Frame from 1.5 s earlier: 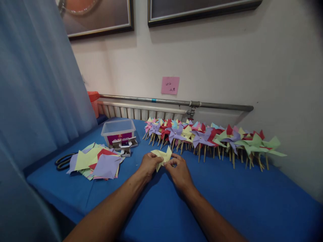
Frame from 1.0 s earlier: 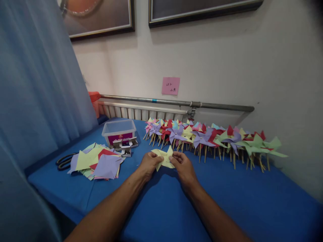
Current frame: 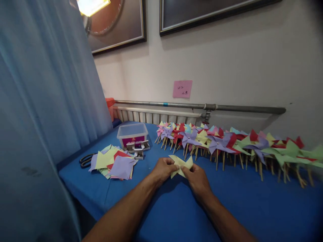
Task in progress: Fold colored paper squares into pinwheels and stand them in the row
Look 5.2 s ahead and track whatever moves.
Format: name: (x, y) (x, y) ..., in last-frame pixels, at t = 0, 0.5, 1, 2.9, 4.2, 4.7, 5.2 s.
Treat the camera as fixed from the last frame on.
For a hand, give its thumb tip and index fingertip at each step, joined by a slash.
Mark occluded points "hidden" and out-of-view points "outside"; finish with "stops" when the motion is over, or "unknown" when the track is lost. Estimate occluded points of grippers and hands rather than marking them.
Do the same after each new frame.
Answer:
pale yellow paper pinwheel: (181, 166) (184, 166) hidden hidden (193, 163) stops
left hand: (179, 167)/(176, 167) (138, 153)/(138, 155) (142, 154)/(141, 152) (160, 164)/(162, 166) (186, 162)/(186, 162) (185, 164)/(188, 165) (184, 165)/(186, 166)

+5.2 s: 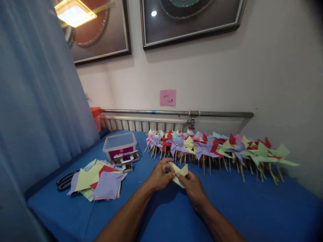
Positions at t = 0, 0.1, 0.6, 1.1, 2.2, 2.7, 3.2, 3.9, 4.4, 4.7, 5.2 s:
left hand: (173, 175)/(175, 176) (173, 175)/(175, 176) (174, 175)/(173, 175) (173, 175)/(171, 176) (171, 176)/(170, 177) (171, 175)/(169, 176) (169, 165)/(167, 170) (178, 177)/(176, 175) (177, 175)/(172, 175) (177, 177)/(171, 175) (173, 167)/(170, 176)

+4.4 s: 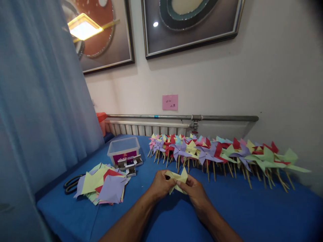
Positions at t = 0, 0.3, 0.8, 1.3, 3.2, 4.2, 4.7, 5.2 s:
pale yellow paper pinwheel: (178, 180) (178, 181) (179, 182) (179, 182) (176, 181) (184, 178) (185, 177) (188, 176)
thin wooden stick: hidden hidden hidden hidden (133, 145) (155, 161) (159, 170) (176, 179)
left hand: (179, 180)/(175, 180) (180, 181)/(174, 180) (175, 171)/(173, 181) (173, 169)/(172, 181) (137, 141)/(135, 142) (158, 161)/(157, 160) (166, 168)/(162, 169) (174, 182)/(174, 184)
right hand: (175, 178)/(175, 175) (175, 179)/(175, 175) (176, 180)/(175, 175) (176, 180)/(177, 178) (177, 181)/(178, 181) (183, 175)/(183, 176) (184, 175)/(184, 175) (187, 174)/(188, 173)

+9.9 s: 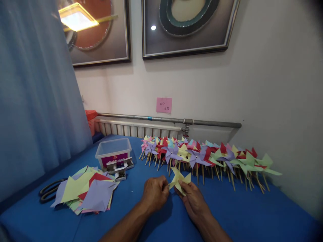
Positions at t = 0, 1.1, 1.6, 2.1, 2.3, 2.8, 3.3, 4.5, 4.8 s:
pale yellow paper pinwheel: (179, 180) (180, 178) (180, 179) (180, 179) (179, 179) (180, 179) (181, 178) (173, 162) (223, 160)
thin wooden stick: (169, 184) (170, 184) (171, 184) (170, 185) (169, 184) (169, 185) (169, 189) (174, 180) (223, 179)
right hand: (177, 179)/(180, 180) (177, 180)/(181, 178) (177, 181)/(179, 177) (176, 179)/(180, 179) (177, 178)/(180, 178) (179, 178)/(180, 177) (180, 177)/(180, 175) (176, 186)/(175, 190) (222, 181)/(218, 183)

